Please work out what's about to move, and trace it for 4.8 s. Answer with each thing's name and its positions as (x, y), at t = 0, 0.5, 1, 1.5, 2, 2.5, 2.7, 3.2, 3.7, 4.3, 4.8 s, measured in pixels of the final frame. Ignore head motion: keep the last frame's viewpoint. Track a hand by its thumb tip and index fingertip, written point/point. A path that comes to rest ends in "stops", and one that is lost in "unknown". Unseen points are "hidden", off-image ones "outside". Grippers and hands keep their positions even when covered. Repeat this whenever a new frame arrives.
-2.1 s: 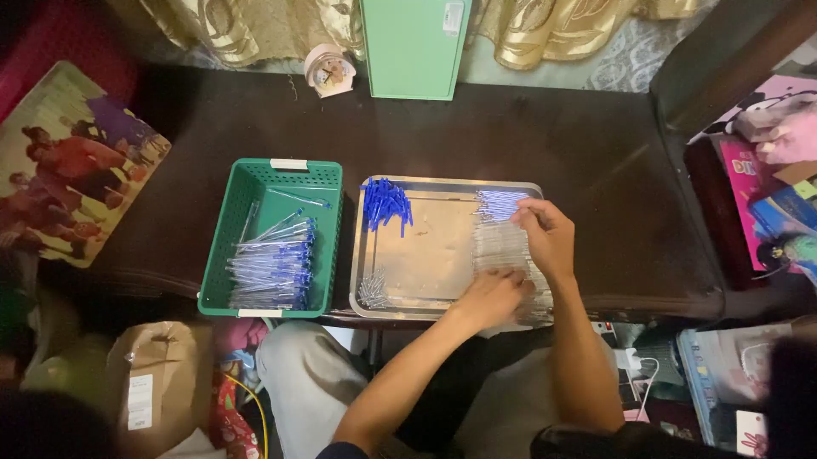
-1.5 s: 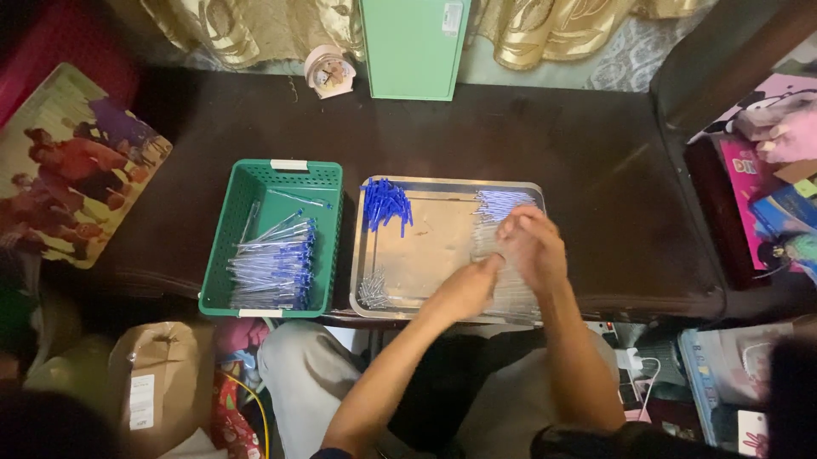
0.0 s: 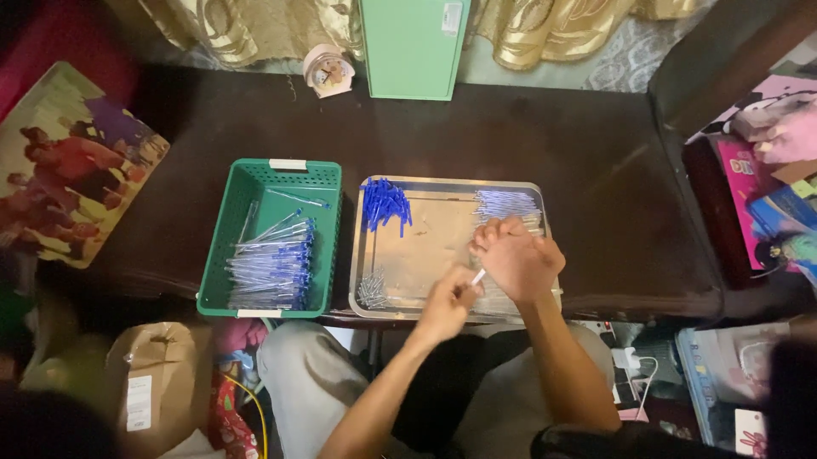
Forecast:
clear plastic pen barrel: (475, 279) (477, 284) (460, 274) (409, 241) (396, 251) (397, 255) (398, 255) (398, 255) (402, 269) (407, 275) (407, 275)
left hand: (478, 289)/(481, 287) (477, 294)/(480, 292) (470, 282)/(473, 277) (409, 258)/(410, 247) (401, 262)/(402, 251) (401, 265)/(402, 254) (401, 264)/(403, 254) (402, 265)/(407, 253) (415, 273)/(419, 262) (417, 281)/(425, 268) (417, 282)/(425, 269)
right hand: (542, 242)/(506, 232) (546, 239)/(512, 231) (549, 243)/(514, 234) (476, 244)/(476, 229) (467, 270)/(472, 252) (469, 270)/(474, 256) (469, 270)/(472, 256) (466, 270)/(462, 263) (440, 272)/(442, 262) (435, 271)/(427, 265) (434, 272)/(430, 262)

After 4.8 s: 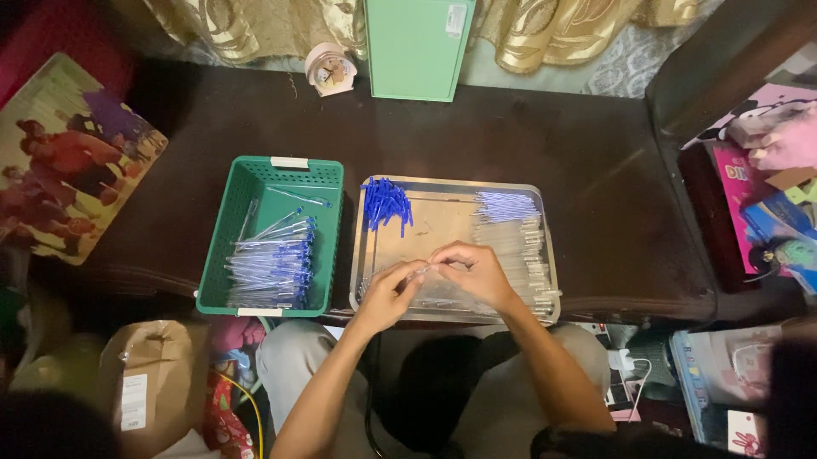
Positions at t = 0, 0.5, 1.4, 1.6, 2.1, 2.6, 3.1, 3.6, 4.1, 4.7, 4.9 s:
clear plastic pen barrel: (411, 274) (411, 272) (409, 275) (409, 275) (408, 275) (404, 275) (399, 272) (399, 274) (403, 274) (398, 275) (395, 279)
thin pen ink refill: hidden hidden hidden hidden hidden (505, 201) (427, 262) (426, 262) (421, 266) (400, 273) hidden
right hand: (437, 271)/(433, 260) (429, 268)/(426, 249) (506, 207)/(504, 195) (508, 208)/(507, 198) (509, 208)/(507, 206) (509, 208)/(507, 200) (437, 268)/(437, 262) (441, 265)/(436, 259) (435, 263)/(429, 248) (433, 248)/(425, 238) (434, 240)/(431, 233)

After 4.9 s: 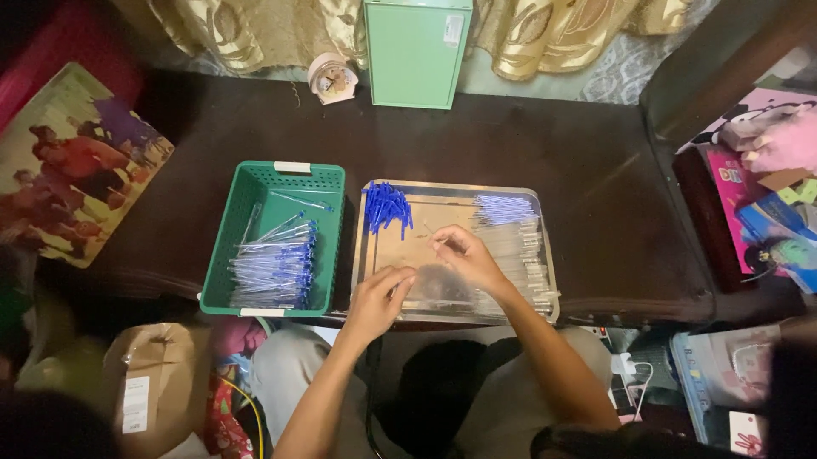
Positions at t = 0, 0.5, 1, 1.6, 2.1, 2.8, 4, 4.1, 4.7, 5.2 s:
clear plastic pen barrel: (396, 283) hidden hidden (405, 283) (411, 285) (405, 284) (401, 286) (401, 286) (279, 261) hidden
thin pen ink refill: hidden hidden hidden hidden (411, 285) (405, 284) (401, 286) (401, 286) (279, 261) hidden
blue pen cap: hidden hidden (412, 211) (426, 247) (438, 261) (429, 271) (411, 281) (411, 282) (311, 254) hidden
left hand: (411, 278)/(420, 274) (395, 297)/(405, 291) (403, 295)/(411, 290) (406, 290)/(407, 293) (418, 287)/(418, 283) (414, 286)/(410, 282) (411, 287)/(407, 285) (414, 287)/(407, 286) (298, 260)/(304, 256) (282, 273)/(291, 272)
right hand: (434, 245)/(431, 238) (411, 221)/(412, 211) (415, 219)/(418, 214) (423, 260)/(422, 254) (426, 269)/(434, 253) (415, 279)/(423, 263) (416, 286)/(407, 268) (419, 284)/(409, 271) (437, 268)/(430, 253) (445, 263)/(437, 256)

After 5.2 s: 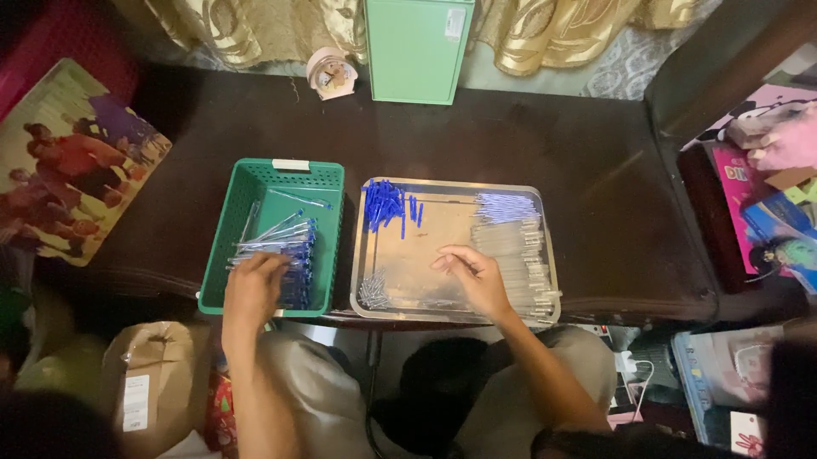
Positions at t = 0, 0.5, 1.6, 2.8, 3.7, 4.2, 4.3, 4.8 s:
clear plastic pen barrel: hidden hidden hidden hidden (520, 256) (433, 252) (421, 256) (409, 264)
left hand: (283, 268)/(292, 267) (272, 278)/(285, 268) (522, 270)/(523, 257) (530, 285)/(522, 276) (520, 275)/(517, 261) (428, 263)/(428, 256) (416, 265)/(416, 258) (408, 276)/(404, 271)
right hand: (447, 256)/(438, 249) (477, 240)/(468, 233) (531, 219)/(527, 209) (525, 220)/(518, 212) (536, 217)/(529, 208) (489, 259)/(481, 246) (483, 272)/(474, 256) (470, 281)/(474, 261)

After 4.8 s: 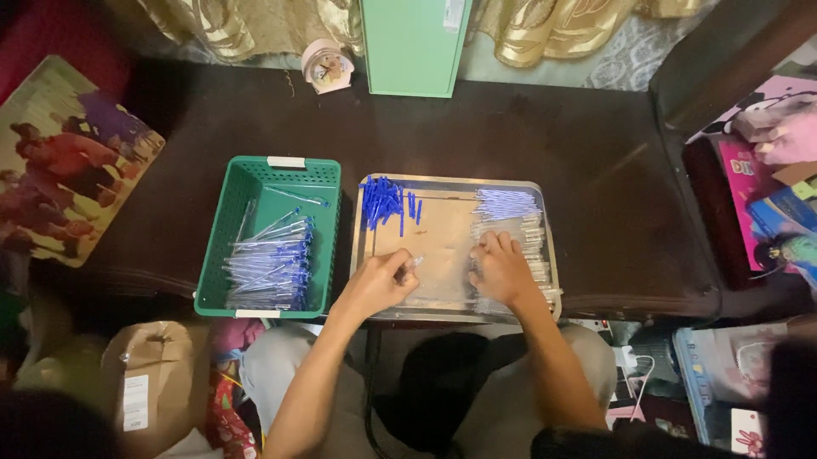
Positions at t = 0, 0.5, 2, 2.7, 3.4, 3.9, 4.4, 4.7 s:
left hand: (410, 275)/(406, 270) (410, 279)/(407, 274) (424, 270)/(428, 260) (429, 270)/(438, 255) stops
right hand: (473, 278)/(476, 258) (471, 275)/(474, 263) (452, 251)/(447, 245) (448, 252)/(448, 245) (446, 254)/(446, 244) (443, 254)/(439, 245) (453, 248)/(441, 243) (493, 206)/(486, 197)

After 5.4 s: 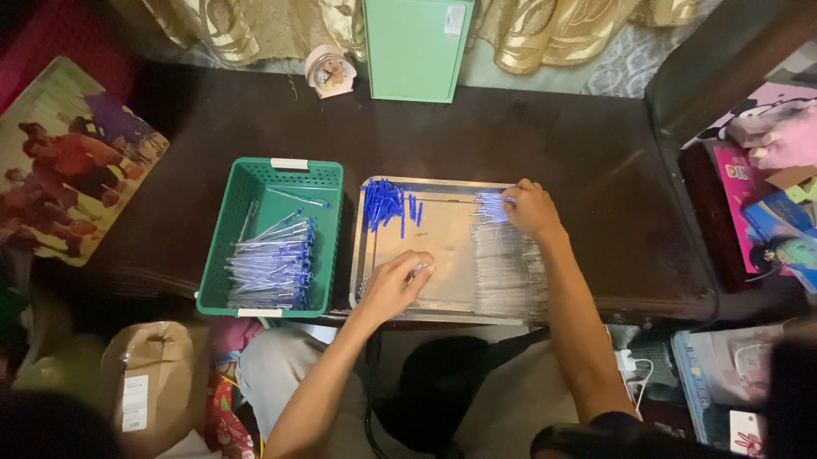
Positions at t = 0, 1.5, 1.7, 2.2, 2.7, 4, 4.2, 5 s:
clear plastic pen barrel: (417, 268) (411, 263) (406, 261) (409, 262) (410, 267) (414, 262) (410, 262) (389, 248)
thin pen ink refill: hidden (492, 199) (465, 224) (440, 251) (439, 256) (419, 259) (413, 260) (390, 246)
left hand: (428, 271)/(434, 264) (424, 263)/(425, 263) (417, 260)/(423, 256) (422, 263)/(429, 254) (424, 268)/(429, 263) (424, 266)/(427, 258) (422, 265)/(425, 256) (396, 253)/(401, 236)
right hand: (506, 206)/(504, 199) (500, 211)/(494, 201) (471, 226)/(464, 225) (453, 247)/(442, 249) (451, 258)/(442, 251) (439, 273)/(431, 225) (438, 267)/(431, 222) (437, 221)/(426, 210)

